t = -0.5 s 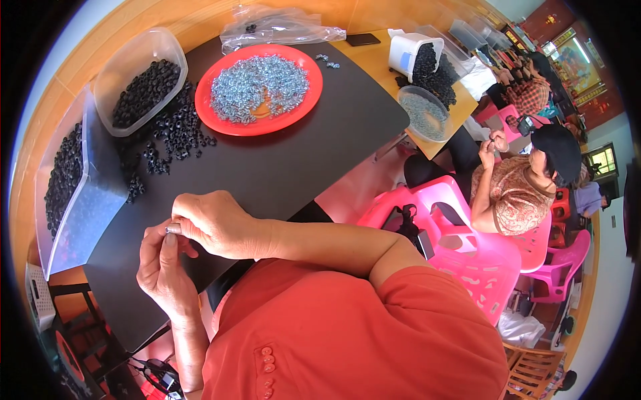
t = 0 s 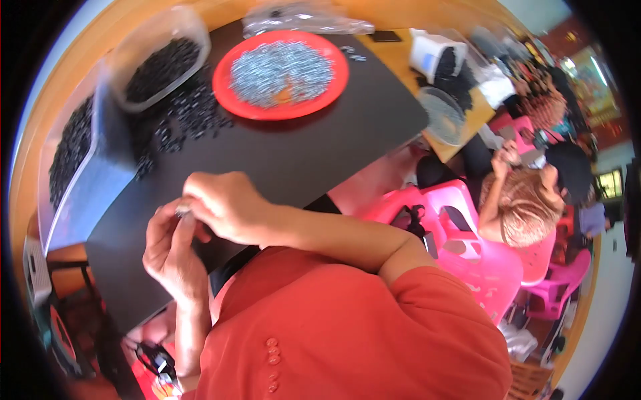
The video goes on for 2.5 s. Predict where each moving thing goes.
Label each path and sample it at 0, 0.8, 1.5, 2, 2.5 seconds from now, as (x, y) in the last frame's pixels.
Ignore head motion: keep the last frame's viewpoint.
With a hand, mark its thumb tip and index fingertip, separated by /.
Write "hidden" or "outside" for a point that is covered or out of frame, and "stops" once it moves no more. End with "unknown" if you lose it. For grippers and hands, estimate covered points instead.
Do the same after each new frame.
small metal clip with black plastic piece: (182, 210) (199, 203) stops
left hand: (186, 216)/(182, 202) (182, 201)/(195, 203) (188, 199)/(200, 200) stops
right hand: (191, 201)/(196, 199) (193, 198)/(203, 199) (203, 197)/(201, 191) stops

